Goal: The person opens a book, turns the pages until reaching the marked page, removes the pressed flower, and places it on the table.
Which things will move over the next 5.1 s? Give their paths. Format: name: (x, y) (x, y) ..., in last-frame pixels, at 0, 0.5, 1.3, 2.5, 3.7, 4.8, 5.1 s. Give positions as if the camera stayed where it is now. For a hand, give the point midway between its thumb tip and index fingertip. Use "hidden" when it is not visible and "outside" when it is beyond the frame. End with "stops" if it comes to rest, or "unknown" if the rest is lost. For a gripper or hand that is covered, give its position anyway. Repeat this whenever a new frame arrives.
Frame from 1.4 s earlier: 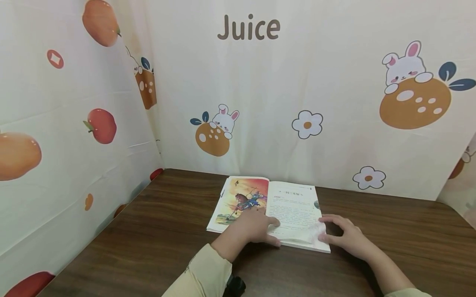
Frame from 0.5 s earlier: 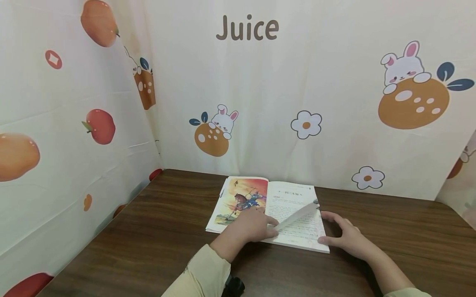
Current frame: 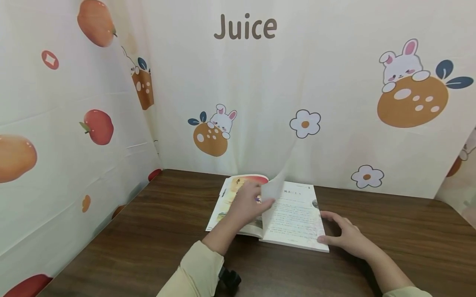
left hand: (271, 202) (233, 191) (213, 214) (279, 230) (283, 235) (262, 188) (243, 186)

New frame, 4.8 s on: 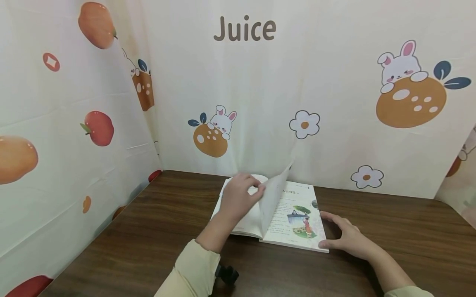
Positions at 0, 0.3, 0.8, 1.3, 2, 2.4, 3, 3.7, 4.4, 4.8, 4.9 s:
left hand: (262, 188) (243, 186) (219, 205) (209, 214) (215, 223) (259, 214) (276, 229) (282, 234) (284, 235) (288, 235) (289, 231)

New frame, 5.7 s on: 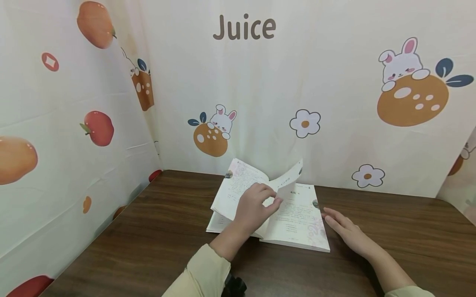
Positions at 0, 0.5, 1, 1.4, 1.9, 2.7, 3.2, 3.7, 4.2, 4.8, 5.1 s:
left hand: (279, 199) (250, 187) (224, 200) (216, 211) (224, 211) (275, 226) (280, 236) (281, 235) stops

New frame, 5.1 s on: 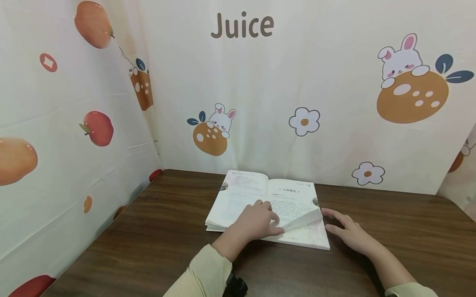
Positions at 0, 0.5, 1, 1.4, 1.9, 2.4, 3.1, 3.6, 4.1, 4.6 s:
left hand: (281, 230) (284, 208) (262, 188) (235, 193) (220, 209) (220, 219) (265, 212) (273, 222) (281, 234) (283, 234)
right hand: (324, 220) (323, 221) (323, 223) (323, 223) (322, 225) stops

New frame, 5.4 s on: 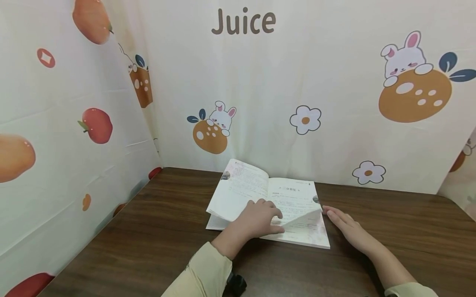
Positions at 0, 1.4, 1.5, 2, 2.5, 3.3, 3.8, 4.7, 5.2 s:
yellow pressed flower: hidden (286, 205) (286, 205) (286, 205) (286, 205) (286, 205) (286, 204) (318, 202) (336, 207)
left hand: (283, 226) (235, 191) (228, 194) (218, 215) (237, 204) (277, 230) stops
right hand: (328, 211) (326, 213) (324, 215) (321, 224) (321, 224) (321, 220) (310, 206) (331, 212) (347, 216)

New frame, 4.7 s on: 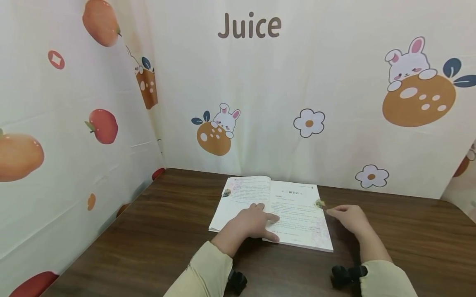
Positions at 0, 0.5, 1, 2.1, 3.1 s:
illustrated paperback book: (270, 212) (270, 212) (270, 212) (271, 211) (295, 210)
yellow pressed flower: (321, 205) (339, 210) stops
left hand: (280, 233) (280, 232) (280, 232) (224, 218) (290, 213)
right hand: (334, 215) (350, 220) (350, 224) (321, 237) (321, 236)

